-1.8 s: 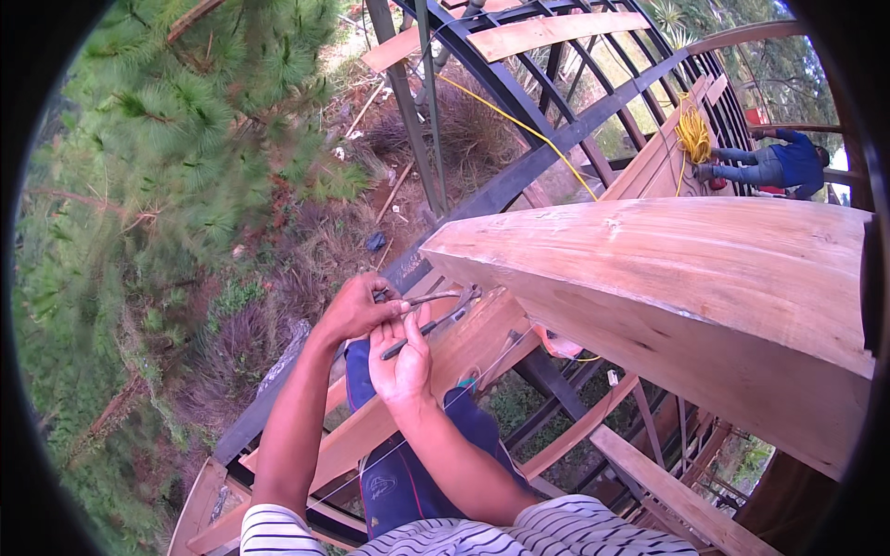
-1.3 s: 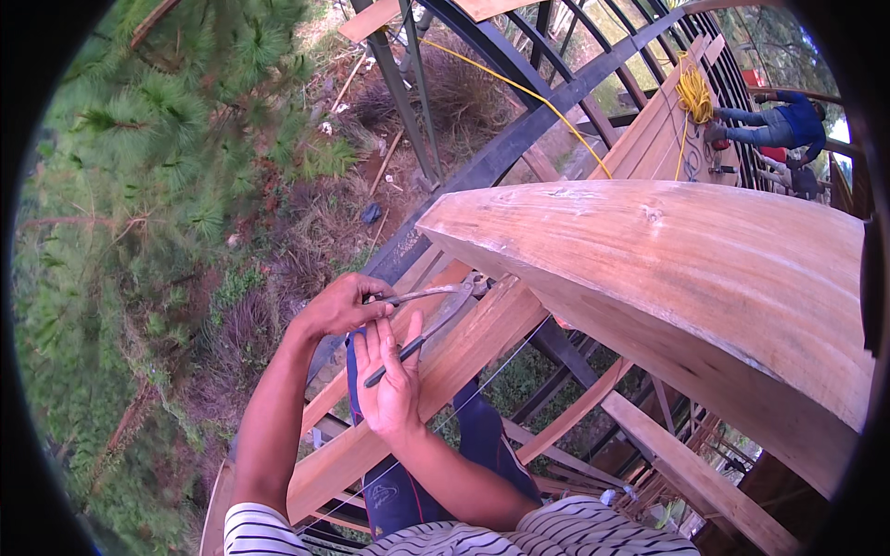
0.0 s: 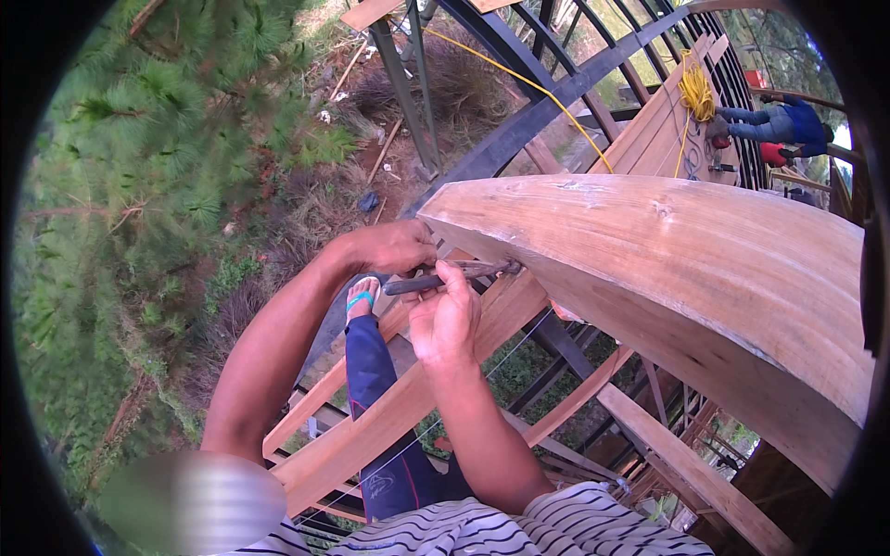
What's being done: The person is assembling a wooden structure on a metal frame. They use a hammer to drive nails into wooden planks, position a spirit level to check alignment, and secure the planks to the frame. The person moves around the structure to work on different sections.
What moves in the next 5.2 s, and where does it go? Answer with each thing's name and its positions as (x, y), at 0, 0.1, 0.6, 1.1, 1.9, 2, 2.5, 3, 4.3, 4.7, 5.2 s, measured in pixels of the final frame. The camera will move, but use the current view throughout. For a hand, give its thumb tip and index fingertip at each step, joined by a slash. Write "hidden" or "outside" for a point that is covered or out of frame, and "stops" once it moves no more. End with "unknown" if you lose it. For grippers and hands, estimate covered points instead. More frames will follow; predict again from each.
metal pincers: (459, 272) (457, 273) (459, 275) (468, 277) (467, 300) (467, 294) (464, 289) (466, 296) (547, 376) (535, 291) (536, 274)
left hand: (439, 258)/(417, 272) (446, 256)/(422, 273) (413, 307)/(402, 279) (407, 298)/(412, 264) (423, 331)/(417, 299) (417, 327)/(415, 293) (418, 321)/(414, 286) (429, 333)/(418, 310) (478, 473)/(466, 469) (436, 436)/(414, 420) (435, 448)/(429, 444)
right hand: (445, 258)/(439, 256) (452, 259)/(446, 255) (472, 252)/(455, 238) (495, 248)/(469, 250) (480, 264)/(462, 274) (486, 269)/(462, 263) (490, 250)/(467, 261) (491, 263)/(467, 263) (557, 370)/(549, 374) (552, 294)/(550, 288) (503, 317)/(515, 312)

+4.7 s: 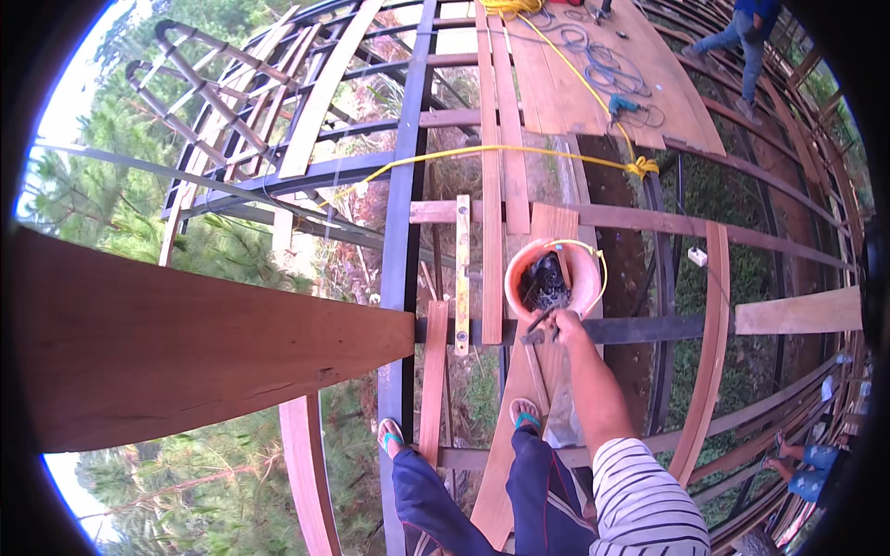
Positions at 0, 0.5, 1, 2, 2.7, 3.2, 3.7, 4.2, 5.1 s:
metal pincers: (537, 325) (536, 305) (536, 305) hidden hidden hidden hidden hidden hidden
wooden-handled hatchet: (534, 367) (534, 367) (525, 368) (442, 440) (258, 378) (249, 387) (237, 398) (257, 392) (255, 393)
left hand: (441, 540)/(431, 530) (448, 552)/(454, 549) outside/(444, 554) (284, 382)/(289, 377) (306, 384)/(310, 374) (327, 387)/(315, 353) (320, 384)/(310, 356) (324, 380)/(321, 349) (334, 468)/(331, 465)
right hand: (548, 314)/(542, 311) (521, 377)/(531, 362) (526, 400)/(535, 389) (481, 501)/(460, 480) (256, 465)/(256, 435) (205, 402)/(215, 401) (194, 414)/(208, 418) (209, 404)/(224, 407) (209, 408)/(220, 397)

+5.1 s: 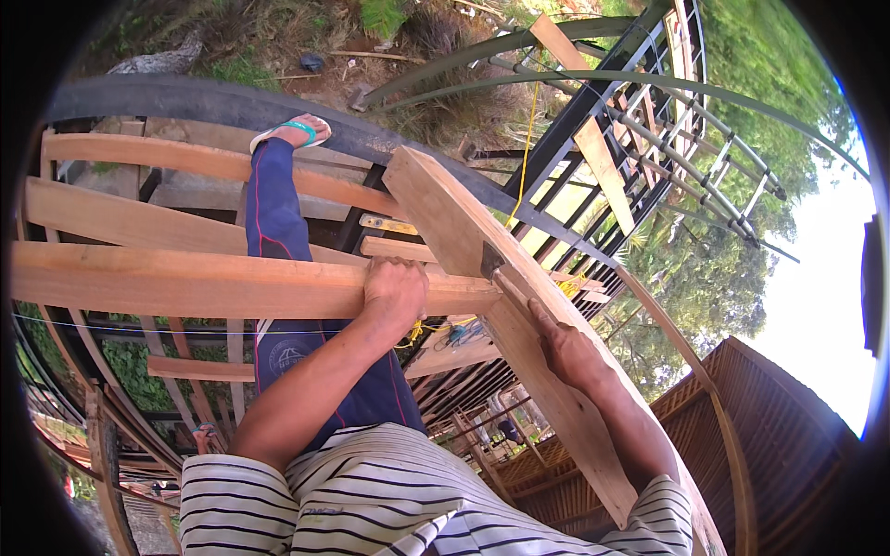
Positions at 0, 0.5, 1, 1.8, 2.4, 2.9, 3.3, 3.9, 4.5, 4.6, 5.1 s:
wooden-handled hatchet: (515, 292) (541, 260) (527, 277) (625, 196) (549, 269) (520, 301) (545, 273) (515, 303) (560, 221) (729, 214) (744, 276)
left hand: (418, 317)/(403, 281) (416, 308)/(401, 276) (417, 312)/(402, 280) (416, 304)/(403, 277) (417, 308)/(403, 278) (418, 304)/(405, 279) (415, 299)/(403, 276) (419, 302)/(406, 278) stops
right hand: (548, 338)/(544, 296) (559, 321)/(566, 273) (553, 331)/(548, 289) (588, 291)/(620, 240) (553, 330)/(561, 303) (547, 346)/(553, 330) (558, 324)/(568, 309) (544, 347)/(553, 329) (566, 294)/(578, 278) (629, 270)/(647, 253) (645, 287)/(658, 264)

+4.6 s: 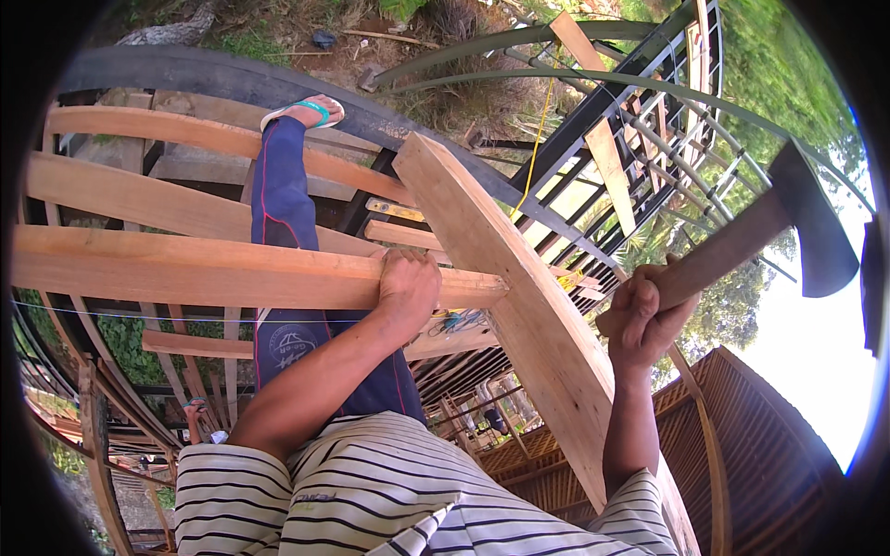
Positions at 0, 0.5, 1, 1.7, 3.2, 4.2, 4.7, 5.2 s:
wooden-handled hatchet: (737, 240) (743, 300) (711, 307) (540, 266) (640, 241) (534, 299) (483, 409) (381, 383)
left hand: (427, 296)/(414, 267) (428, 297)/(414, 268) (429, 299)/(416, 267) (425, 302)/(411, 267) (425, 305)/(414, 272) (421, 304)/(410, 270) (433, 291)/(396, 261) (439, 251)/(387, 226)
right hand: (638, 283)/(655, 267) (651, 299)/(665, 278) (627, 306)/(648, 291) (545, 324)/(562, 315) (585, 301)/(601, 300) (541, 350)/(553, 342) (434, 416)/(445, 407) (346, 390)/(348, 390)

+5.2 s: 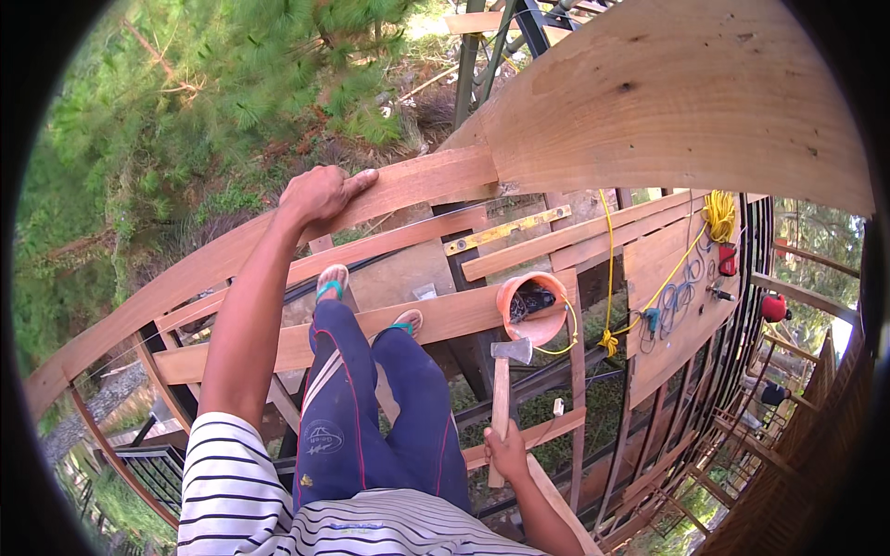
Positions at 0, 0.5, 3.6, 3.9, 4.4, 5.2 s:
wooden-handled hatchet: (502, 393) (449, 337) (459, 310) stops
yellow spirit level: (508, 229) (508, 229) (529, 163) (534, 161) (541, 182) (451, 198)
left hand: (372, 176)/(335, 201) (385, 270)/(361, 237) (448, 204)/(439, 187) (450, 204)/(439, 186) (440, 211)/(432, 190) (359, 295)/(382, 249)
right hand: (486, 431)/(492, 433) (438, 361)/(447, 362) (479, 194)/(495, 191) (481, 193)/(496, 185) (506, 212)/(520, 202) (565, 233)/(557, 227)

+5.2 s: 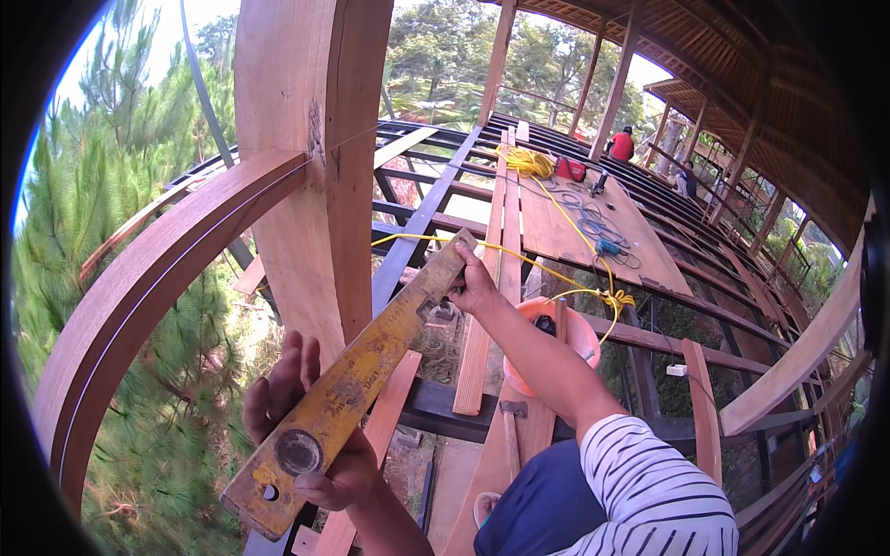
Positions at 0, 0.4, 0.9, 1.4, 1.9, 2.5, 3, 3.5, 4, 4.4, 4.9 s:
yellow spirit level: (364, 368) (266, 430) (325, 343) (356, 269) (352, 268) (352, 276) (349, 278) (352, 277) (350, 278) (350, 282) (353, 284)
green carpenter pencil: hidden (437, 303) (409, 295) (374, 285) (369, 255) stops
left hand: (294, 495)/(262, 390) (299, 433)/(251, 381) (410, 256)/(345, 238) (360, 356)/(326, 342) (363, 356)/(335, 344) (366, 352)/(336, 344) (364, 352)/(333, 344) (366, 352)/(334, 342) (363, 353)/(332, 343) (371, 352)/(338, 344) (371, 352)/(337, 344)
right hand: (466, 243)/(457, 252) (426, 328)/(432, 323) (357, 347)/(358, 296) (346, 301)/(349, 284) (334, 274)/(343, 258) (333, 274)/(341, 253) (330, 274)/(338, 251) (332, 274)/(340, 254) (330, 273)/(337, 253) (336, 273)/(343, 256) (337, 271)/(343, 254)

